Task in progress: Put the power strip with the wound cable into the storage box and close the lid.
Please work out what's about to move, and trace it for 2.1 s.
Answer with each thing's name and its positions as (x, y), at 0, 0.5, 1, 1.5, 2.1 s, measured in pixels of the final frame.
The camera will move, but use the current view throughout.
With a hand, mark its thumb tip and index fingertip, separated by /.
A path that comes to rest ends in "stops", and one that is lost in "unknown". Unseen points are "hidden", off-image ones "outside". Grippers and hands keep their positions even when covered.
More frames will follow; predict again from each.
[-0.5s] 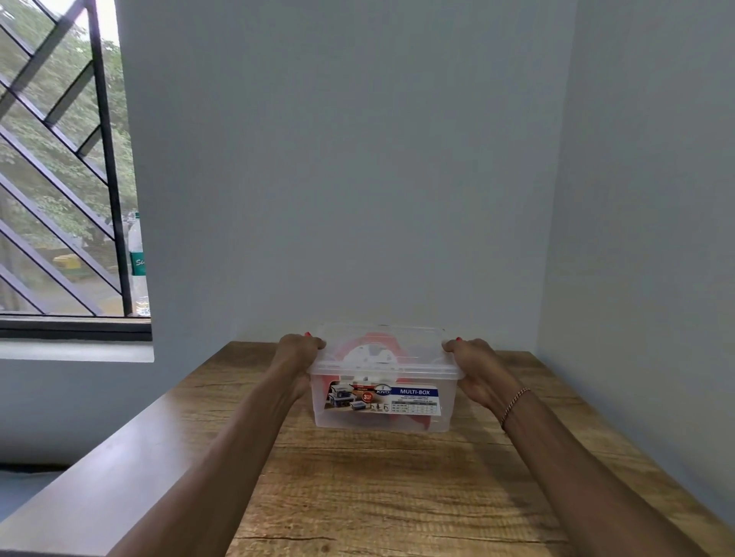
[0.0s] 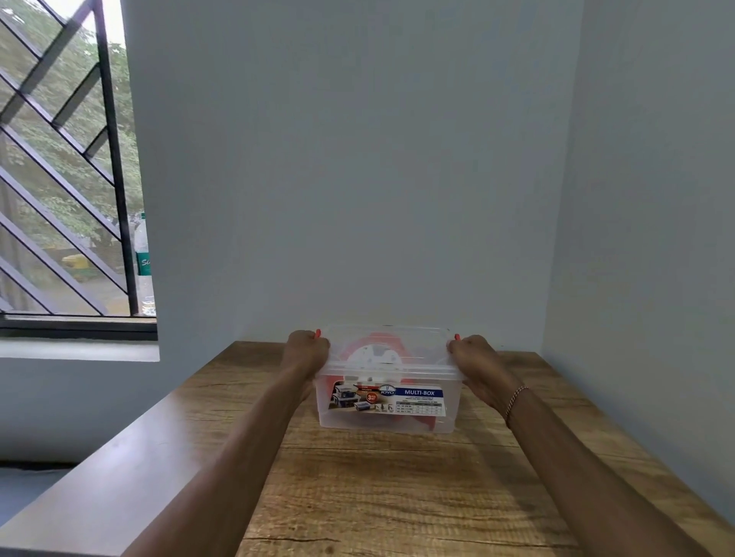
clear plastic storage box with red latches: (389, 380) (404, 378) (458, 357) (510, 346) (513, 338)
left hand: (322, 344)/(329, 350) (375, 384)/(366, 344) (448, 368)/(446, 337) (496, 356)/(501, 326) (504, 358)/(504, 322)
right hand: (451, 347)/(447, 355) (374, 390)/(383, 350) (472, 381)/(466, 336) (524, 373)/(528, 327) (527, 364)/(530, 323)

